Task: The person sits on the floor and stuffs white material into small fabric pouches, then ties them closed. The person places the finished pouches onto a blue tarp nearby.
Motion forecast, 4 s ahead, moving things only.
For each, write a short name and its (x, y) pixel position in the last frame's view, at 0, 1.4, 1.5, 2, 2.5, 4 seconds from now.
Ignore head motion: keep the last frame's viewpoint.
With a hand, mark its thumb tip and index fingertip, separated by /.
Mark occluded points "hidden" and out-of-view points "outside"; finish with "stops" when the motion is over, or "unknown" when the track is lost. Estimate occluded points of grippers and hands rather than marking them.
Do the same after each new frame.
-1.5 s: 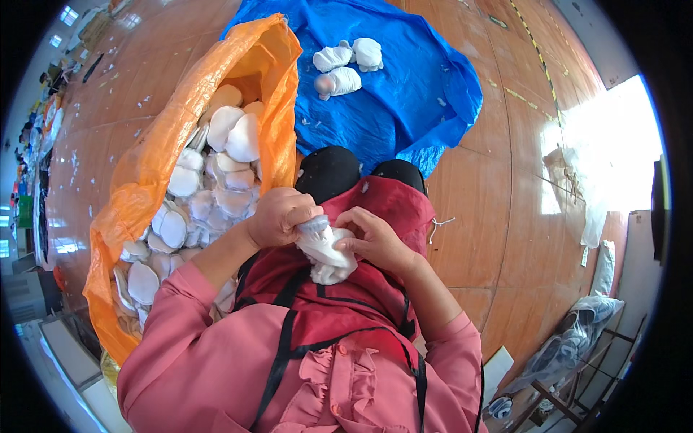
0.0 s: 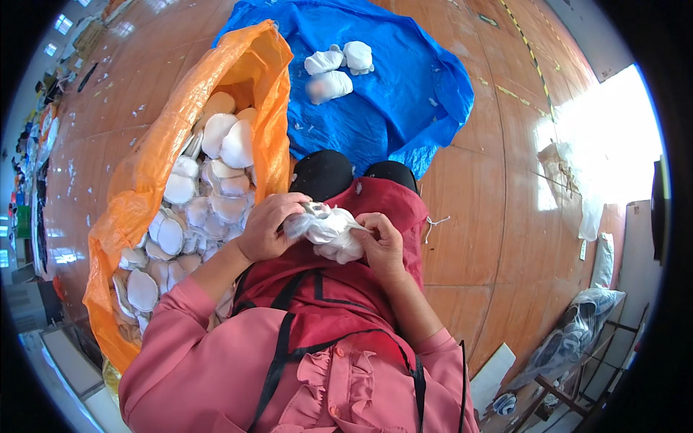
white fabric doll pouch with grey furry head: (328, 231) (329, 256) (330, 256) (343, 238) (344, 211) (324, 241)
left hand: (307, 231)/(303, 206) (322, 236)/(319, 233) (324, 236)/(323, 231) (325, 202)/(331, 207) (337, 184)/(343, 189) (323, 223)/(316, 216)
right hand: (352, 232)/(358, 230) (349, 258)/(359, 266) (350, 254)/(357, 262) (356, 215)/(348, 208) (364, 196)/(355, 191) (332, 236)/(335, 228)

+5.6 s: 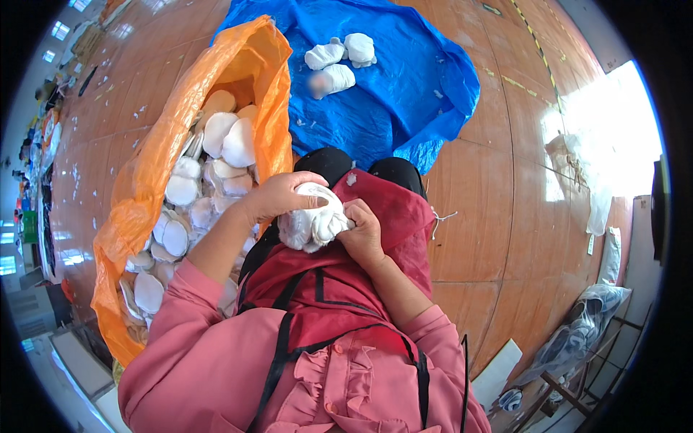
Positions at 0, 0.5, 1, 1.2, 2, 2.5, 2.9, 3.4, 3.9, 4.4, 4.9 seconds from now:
white fabric doll pouch with grey furry head: (314, 219) (319, 226) (308, 220) (310, 212) (307, 216) (316, 206) (325, 209) (323, 203) (334, 214) (303, 206) (310, 199)
left hand: (324, 201)/(323, 190) (321, 200)/(314, 193) (322, 191)/(321, 187) (324, 183)/(321, 179) (314, 186)/(314, 183) (293, 170)/(306, 173) (317, 218)/(325, 168) (324, 182)/(313, 169) (334, 203)/(320, 184) (303, 174)/(292, 170) (304, 174)/(295, 177)
right hand: (330, 226)/(344, 221) (323, 242)/(334, 215) (328, 236)/(340, 222) (322, 232)/(336, 212) (329, 238)/(342, 224) (336, 226)/(345, 216) (337, 215)/(345, 213) (342, 216)/(342, 218) (348, 215)/(353, 221) (343, 216)/(344, 209) (332, 209)/(332, 195)

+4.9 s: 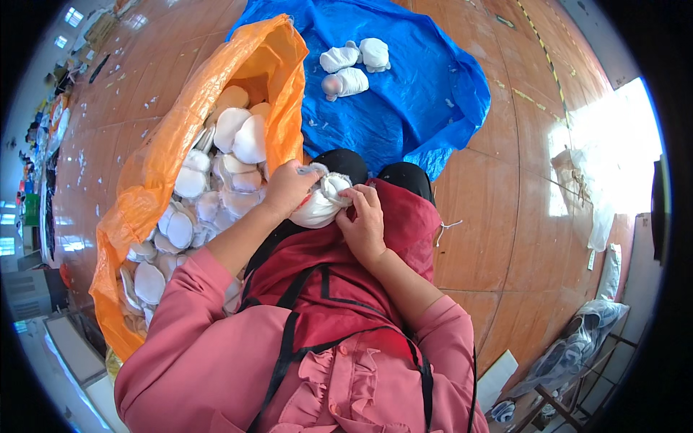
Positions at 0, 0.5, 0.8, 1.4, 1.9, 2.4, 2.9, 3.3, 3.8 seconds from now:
white fabric doll pouch with grey furry head: (321, 198) (323, 200) (322, 199) (324, 213) (311, 237) (308, 247) (336, 225) (349, 236) (347, 221)
left hand: (316, 173)/(307, 175) (325, 172)/(312, 175) (326, 166)/(313, 167) (333, 171)/(322, 173) (330, 191)/(324, 196) (336, 196)/(336, 204) (343, 185)/(329, 178) (347, 190)/(349, 188) (352, 224)/(339, 195)
right hand: (343, 209)/(343, 195) (352, 200)/(348, 186) (353, 214)/(348, 212) (358, 234)/(349, 220) (332, 259)/(331, 259) (325, 272)/(320, 269) (337, 237)/(348, 205) (357, 240)/(357, 217) (376, 217)/(392, 194)

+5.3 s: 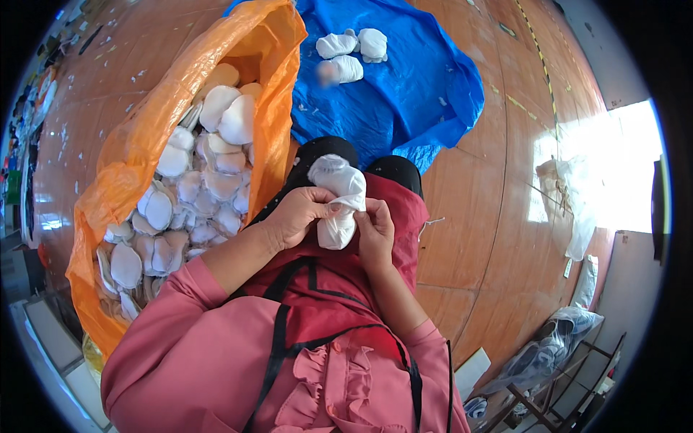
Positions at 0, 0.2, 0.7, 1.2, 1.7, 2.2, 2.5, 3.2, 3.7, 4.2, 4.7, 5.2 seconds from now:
white fabric doll pouch with grey furry head: (338, 198) (333, 196) (331, 196) (334, 199) (325, 189) (343, 236) (342, 215) (340, 224) (333, 220) (344, 239) (345, 246) (352, 248)
left hand: (339, 206)/(342, 208) (341, 203)/(338, 209) (340, 207)/(335, 210) (334, 206)/(336, 205) (323, 197)/(316, 207) (331, 242)/(345, 196) (335, 230)/(328, 203) (341, 214)/(338, 200) (335, 199)/(337, 193) (347, 227)/(344, 200) (344, 214)/(345, 201) (355, 215)/(346, 199)
right hand: (356, 212)/(357, 207) (352, 209)/(356, 204) (344, 218)/(344, 218) (361, 213)/(356, 205) (336, 219)/(338, 201) (359, 242)/(350, 222) (374, 214)/(368, 192) (366, 208)/(370, 196) (360, 219)/(366, 189) (346, 221)/(355, 190) (345, 219)/(357, 197) (351, 216)/(361, 209)

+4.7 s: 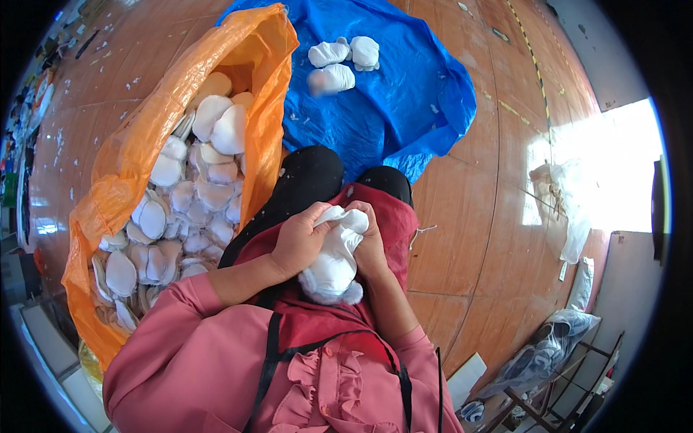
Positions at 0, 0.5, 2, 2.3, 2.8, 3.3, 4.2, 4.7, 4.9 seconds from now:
white fabric doll pouch with grey furry head: (335, 257) (342, 259) (341, 217) (339, 221) (336, 233) (336, 219) (336, 217) (329, 195) (326, 182)
left hand: (333, 225)/(334, 212) (344, 225)/(335, 210) (346, 211)/(344, 189) (345, 216)/(347, 189) (345, 239)/(346, 210) (343, 226)/(338, 209) (343, 212)/(342, 193) (322, 168)/(323, 159) (305, 157)/(314, 156)
right hand: (335, 230)/(346, 208) (340, 226)/(350, 219) (354, 215)/(348, 198) (360, 210)/(348, 194) (351, 215)/(355, 187) (360, 209)/(348, 194) (367, 204)/(357, 195) (373, 207)/(356, 202) (365, 216)/(354, 222)

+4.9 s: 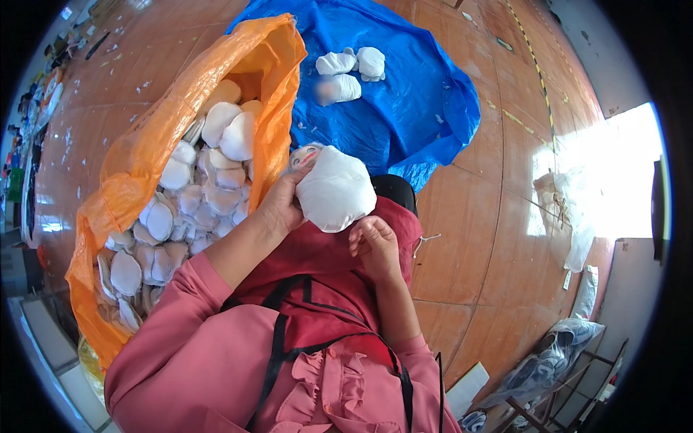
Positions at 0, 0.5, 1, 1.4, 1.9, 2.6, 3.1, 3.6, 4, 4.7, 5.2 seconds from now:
white fabric doll pouch with grey furry head: (331, 188) (326, 187) (325, 186) (352, 199) (365, 224) (363, 234) (363, 230) (374, 90) stops
left hand: (312, 163)/(320, 163) (306, 168)/(308, 162) (301, 163)/(306, 157) (330, 184)/(329, 170) (350, 226)/(346, 208) (351, 216)/(353, 209) (366, 224)/(362, 211) (320, 100)/(305, 99) (184, 239)/(178, 239) (161, 260)/(169, 265) (231, 208)/(232, 202)
right hand: (368, 222)/(358, 227) (352, 219)/(350, 215) (352, 225)/(356, 217) (353, 228)/(360, 204) (364, 234)/(361, 211) (370, 225)/(365, 214) (380, 221)/(372, 211) (378, 220)/(373, 208) (394, 182)/(392, 172) (438, 167)/(437, 157) (347, 201)/(342, 188)

